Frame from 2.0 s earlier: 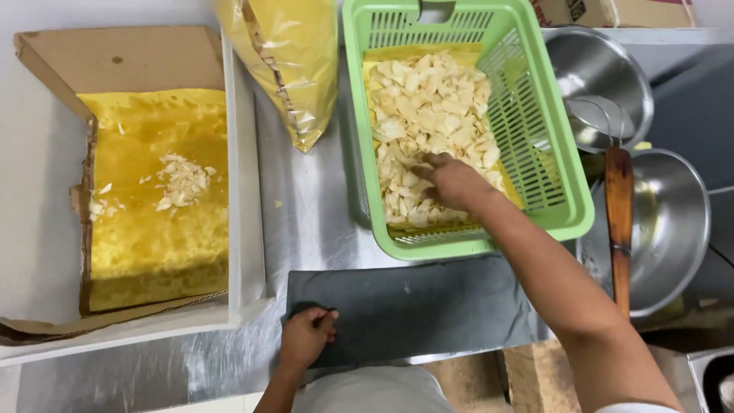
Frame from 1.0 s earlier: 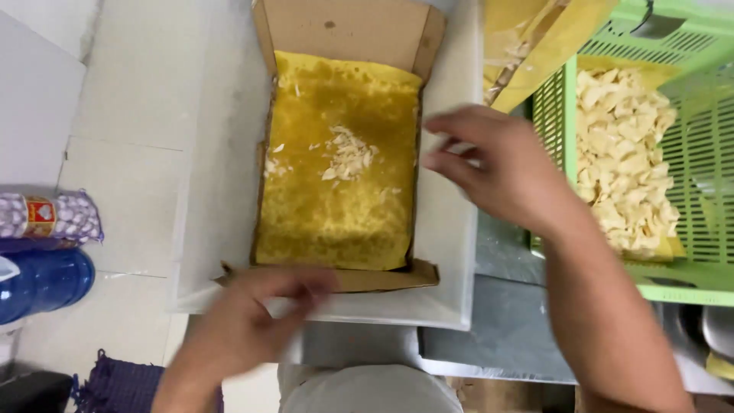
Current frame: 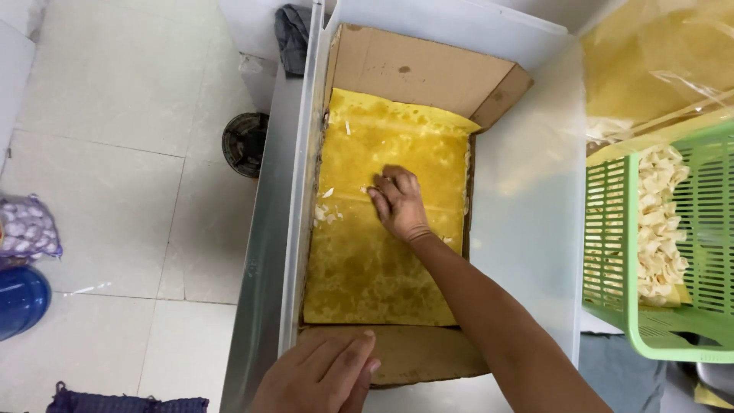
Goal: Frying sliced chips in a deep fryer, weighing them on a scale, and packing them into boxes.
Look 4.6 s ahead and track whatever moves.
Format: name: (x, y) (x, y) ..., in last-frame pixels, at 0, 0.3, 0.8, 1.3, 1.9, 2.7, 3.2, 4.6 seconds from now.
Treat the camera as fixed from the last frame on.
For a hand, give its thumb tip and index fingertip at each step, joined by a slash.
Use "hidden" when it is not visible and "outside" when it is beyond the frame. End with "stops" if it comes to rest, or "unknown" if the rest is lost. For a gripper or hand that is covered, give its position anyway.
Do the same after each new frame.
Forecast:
handful of chip crumbs: (381, 187) (366, 195) (371, 202) (357, 195) (384, 190) (563, 255) outside hidden
left hand: (375, 362)/(371, 339) (376, 363)/(372, 341) (373, 361)/(372, 344) (372, 360)/(374, 345) (373, 362)/(371, 347) outside/(481, 396) outside (520, 398)/(514, 362)
right hand: (369, 194)/(374, 176) (347, 208)/(356, 181) (364, 212)/(353, 197) (344, 209)/(345, 188) (372, 195)/(372, 178) (610, 264)/(597, 260) outside (463, 331)/(462, 335)

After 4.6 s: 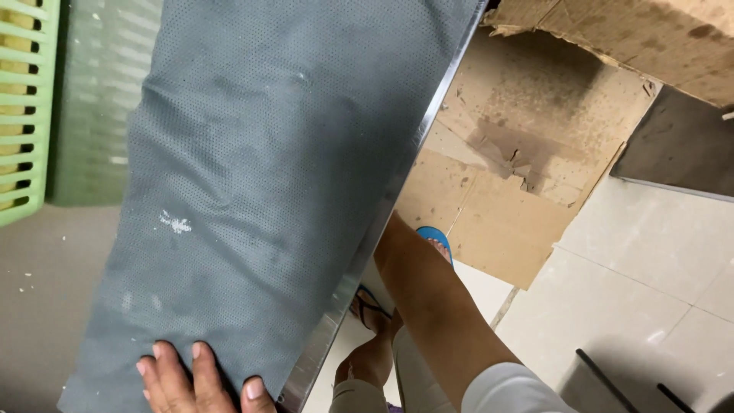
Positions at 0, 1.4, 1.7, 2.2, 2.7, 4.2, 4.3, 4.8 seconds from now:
left hand: (249, 383)/(196, 346) outside outside outside outside outside outside/(49, 400) (222, 359)/(163, 327)
right hand: (351, 194)/(352, 201) outside/(154, 344) (160, 363)/(134, 303) outside outside outside outside outside

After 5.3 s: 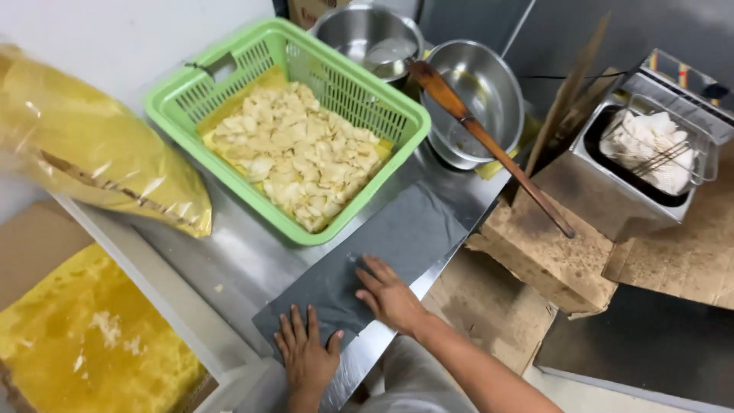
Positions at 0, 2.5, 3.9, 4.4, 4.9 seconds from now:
green plastic basket: (289, 132) outside (69, 152) (103, 190) (139, 230)
pile of fried chips: (298, 151) (11, 249) (80, 372) stops
stack of oily yellow paper sheets: (241, 103) (53, 97) outside (51, 82) (108, 141)
left hand: (340, 333)/(310, 310) outside outside outside (79, 306)/(66, 297)
right hand: (359, 297)/(358, 275) outside (196, 187)/(204, 184) unknown

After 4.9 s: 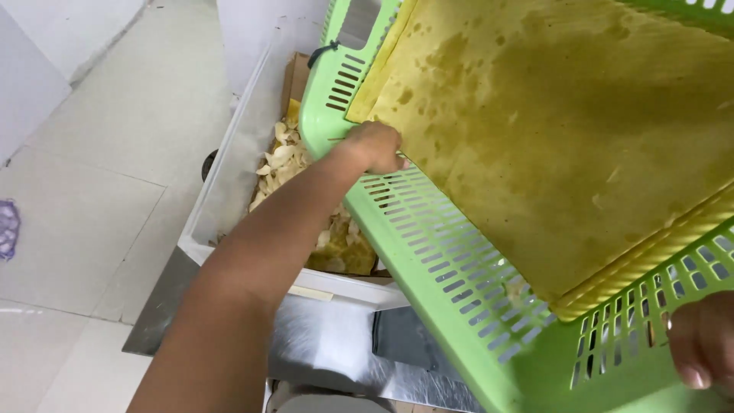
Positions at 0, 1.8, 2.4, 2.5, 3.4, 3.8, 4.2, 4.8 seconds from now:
green plastic basket: (533, 189) outside (571, 249) (566, 243) (555, 237) stops
pile of fried chips: (287, 166) (287, 166) (287, 166) (287, 166) (287, 166) (309, 186) (319, 182) (320, 204)
stack of oily yellow paper sheets: (550, 132) (724, 325) (530, 243) (531, 240) (537, 233) stops
left hand: (405, 166)/(395, 152) (388, 305)/(402, 282) (421, 351)/(421, 337) (408, 356)/(405, 339) (290, 260)/(297, 242) (245, 219)/(255, 207) (256, 226)/(265, 208) (254, 234)/(260, 211)
right hand: (708, 397)/(728, 389) outside (613, 334)/(615, 336) (603, 328)/(593, 330) (474, 266)/(476, 244) (327, 163)/(332, 135) (306, 208)/(291, 164) (332, 161)/(329, 150)

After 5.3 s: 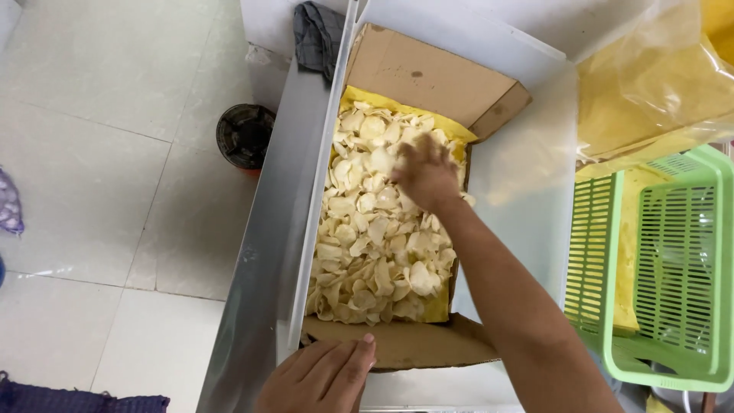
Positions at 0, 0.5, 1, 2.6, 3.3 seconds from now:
left hand: (366, 361)/(369, 341) (370, 365)/(373, 342) (370, 367)/(373, 344) (496, 357)/(490, 321) (495, 371)/(484, 346)
right hand: (391, 173)/(399, 156) (412, 239)/(421, 204) (415, 241)/(415, 187) (531, 359)/(538, 333) (556, 373)/(562, 351)

